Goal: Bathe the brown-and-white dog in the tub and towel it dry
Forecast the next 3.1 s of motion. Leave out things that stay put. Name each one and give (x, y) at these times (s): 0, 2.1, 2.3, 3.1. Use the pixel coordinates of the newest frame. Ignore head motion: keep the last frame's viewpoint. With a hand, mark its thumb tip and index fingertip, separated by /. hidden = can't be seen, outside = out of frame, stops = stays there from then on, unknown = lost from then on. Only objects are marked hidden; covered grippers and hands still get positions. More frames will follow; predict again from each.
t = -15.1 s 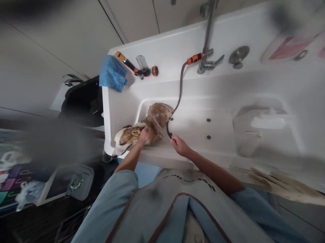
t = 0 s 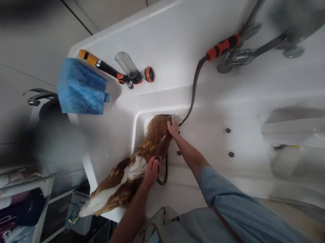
brown rubber hose: (189, 113) (169, 129) (167, 134) (166, 127)
left hand: (159, 158)/(160, 160) (134, 204)/(137, 203) (133, 205)/(137, 204) (140, 189)/(145, 185)
right hand: (164, 126)/(166, 121) (135, 168)/(132, 165) unknown

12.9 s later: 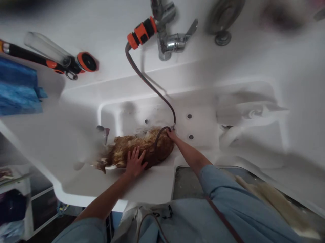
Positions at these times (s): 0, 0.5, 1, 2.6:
brown-and-white dog: (133, 149) (132, 147) (121, 135) (133, 132)
left hand: (144, 160)/(144, 150) (131, 161)/(130, 150) (125, 145)/(127, 137) (142, 143)/(139, 136)
right hand: (165, 129)/(164, 132) (163, 134)/(163, 140) (149, 140)/(146, 139) unknown

